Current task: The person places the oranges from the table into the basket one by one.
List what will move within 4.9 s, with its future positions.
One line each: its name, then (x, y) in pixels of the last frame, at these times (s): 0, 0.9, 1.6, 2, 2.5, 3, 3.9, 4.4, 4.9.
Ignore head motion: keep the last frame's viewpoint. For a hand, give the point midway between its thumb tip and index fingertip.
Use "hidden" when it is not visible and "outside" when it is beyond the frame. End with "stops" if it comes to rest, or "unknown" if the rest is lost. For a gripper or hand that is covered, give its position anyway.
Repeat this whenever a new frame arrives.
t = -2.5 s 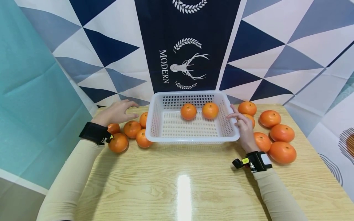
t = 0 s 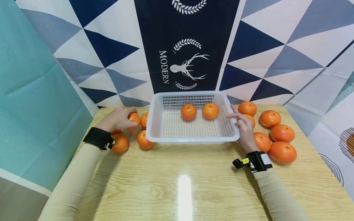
orange: (132, 121) (139, 107) (158, 102) (166, 101) (166, 101) (168, 103) (168, 109) (169, 112) (169, 112)
left hand: (142, 119) (150, 106) (168, 101) (177, 98) (175, 97) (177, 100) (178, 108) (179, 112) (179, 112)

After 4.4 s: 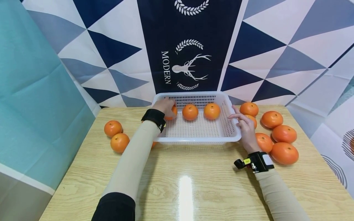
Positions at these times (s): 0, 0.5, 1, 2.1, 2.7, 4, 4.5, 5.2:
left hand: (181, 112) (181, 113) (181, 113) (177, 95) (166, 95) (119, 111) (121, 118) (123, 125)

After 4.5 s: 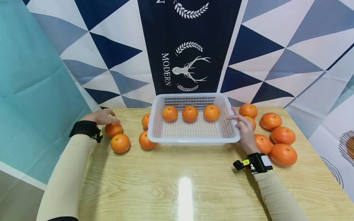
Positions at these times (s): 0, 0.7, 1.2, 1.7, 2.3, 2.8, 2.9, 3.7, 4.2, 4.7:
orange: (114, 130) (114, 129) (114, 130) (114, 129) (112, 120) (113, 115) (115, 114) (129, 105) (144, 102) (162, 103)
left hand: (122, 119) (123, 126) (124, 127) (124, 126) (123, 118) (124, 113) (125, 112) (139, 102) (154, 100) (173, 102)

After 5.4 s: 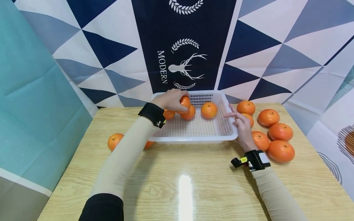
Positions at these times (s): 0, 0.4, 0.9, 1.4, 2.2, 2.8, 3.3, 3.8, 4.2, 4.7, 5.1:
orange: (183, 104) (190, 103) (196, 109) (200, 115) (199, 121) stops
left hand: (194, 104) (201, 103) (207, 110) (210, 117) (209, 122) (209, 121) (210, 116) (208, 108) (208, 107) (192, 102) (172, 99)

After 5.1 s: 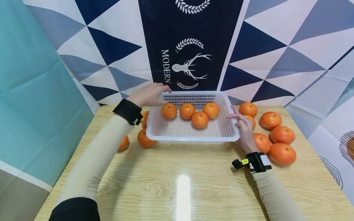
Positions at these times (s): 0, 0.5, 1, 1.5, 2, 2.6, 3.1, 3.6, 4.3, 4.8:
orange: (146, 119) (146, 119) (146, 119) (146, 119) (146, 118) (145, 118) (141, 119) (139, 119) (134, 107) (138, 101)
left hand: (175, 99) (149, 97) (148, 106) (156, 112) (160, 116) (159, 115) (151, 118) (149, 117) (144, 104) (148, 98)

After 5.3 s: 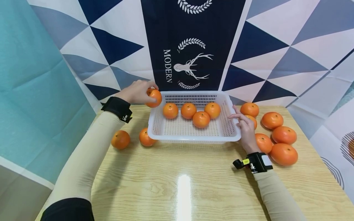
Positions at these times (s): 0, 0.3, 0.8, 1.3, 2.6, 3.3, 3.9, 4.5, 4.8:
orange: (153, 98) (163, 98) (171, 99) (178, 103) (179, 119) stops
left hand: (163, 95) (172, 96) (180, 97) (187, 101) (189, 118) (188, 120) (188, 118) (188, 106) (186, 105)

